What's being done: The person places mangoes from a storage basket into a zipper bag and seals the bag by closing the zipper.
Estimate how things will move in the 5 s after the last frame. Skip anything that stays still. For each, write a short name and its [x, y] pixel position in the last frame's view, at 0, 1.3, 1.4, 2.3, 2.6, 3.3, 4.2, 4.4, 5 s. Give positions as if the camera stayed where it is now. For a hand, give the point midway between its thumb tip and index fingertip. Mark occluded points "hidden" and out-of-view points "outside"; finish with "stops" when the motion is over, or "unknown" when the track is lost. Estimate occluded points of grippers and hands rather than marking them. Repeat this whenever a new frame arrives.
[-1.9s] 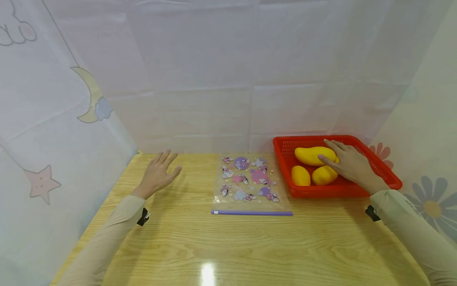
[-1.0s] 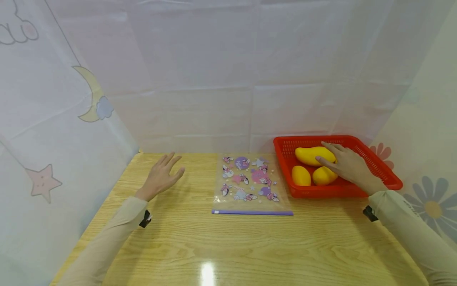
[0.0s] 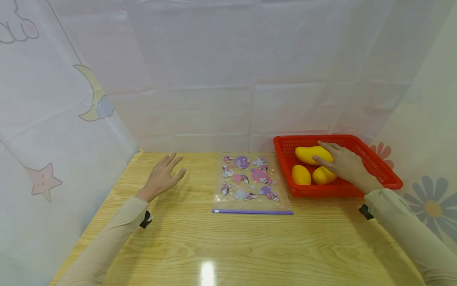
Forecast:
right hand: [322, 151] [318, 156] [317, 156] [312, 161] [311, 161] [310, 162] [308, 166] [308, 168] [309, 174]

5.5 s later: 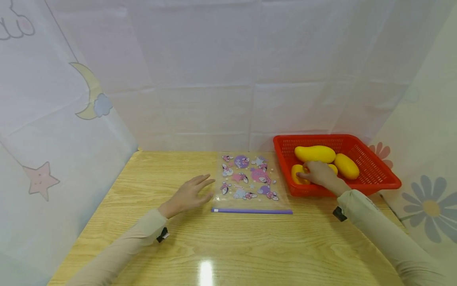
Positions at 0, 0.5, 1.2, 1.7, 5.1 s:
left hand: [218, 189] [221, 191] [222, 194] [226, 199] [234, 209]

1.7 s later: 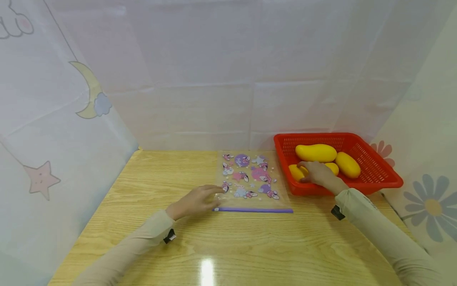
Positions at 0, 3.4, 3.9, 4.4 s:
left hand: [226, 198] [234, 208] [234, 203] [233, 200]

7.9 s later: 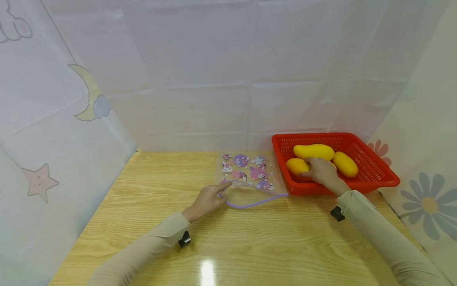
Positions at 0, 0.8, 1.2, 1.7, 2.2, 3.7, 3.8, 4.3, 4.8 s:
right hand: [307, 168] [312, 163] [313, 161] [313, 159] [312, 159] [309, 160] [309, 160] [307, 161] [303, 161]

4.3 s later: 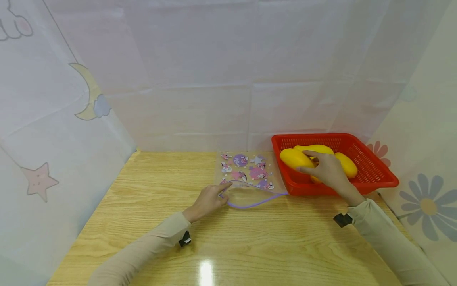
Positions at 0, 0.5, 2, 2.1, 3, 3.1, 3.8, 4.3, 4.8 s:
yellow mango: [297, 160] [294, 162] [280, 170] [279, 171] [266, 179] [266, 180] [257, 189] [253, 194] [250, 197]
right hand: [306, 161] [303, 162] [288, 172] [287, 173] [274, 180] [273, 181] [264, 190] [259, 196] [257, 198]

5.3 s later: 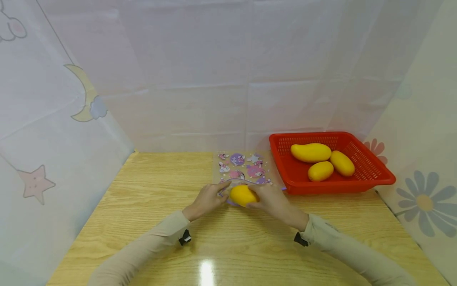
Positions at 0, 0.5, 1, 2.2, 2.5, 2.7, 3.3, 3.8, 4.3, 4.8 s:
right hand: [252, 198] [251, 199] [250, 199] [253, 197] [255, 195] [255, 196] [254, 199] [255, 199] [258, 196] [261, 191]

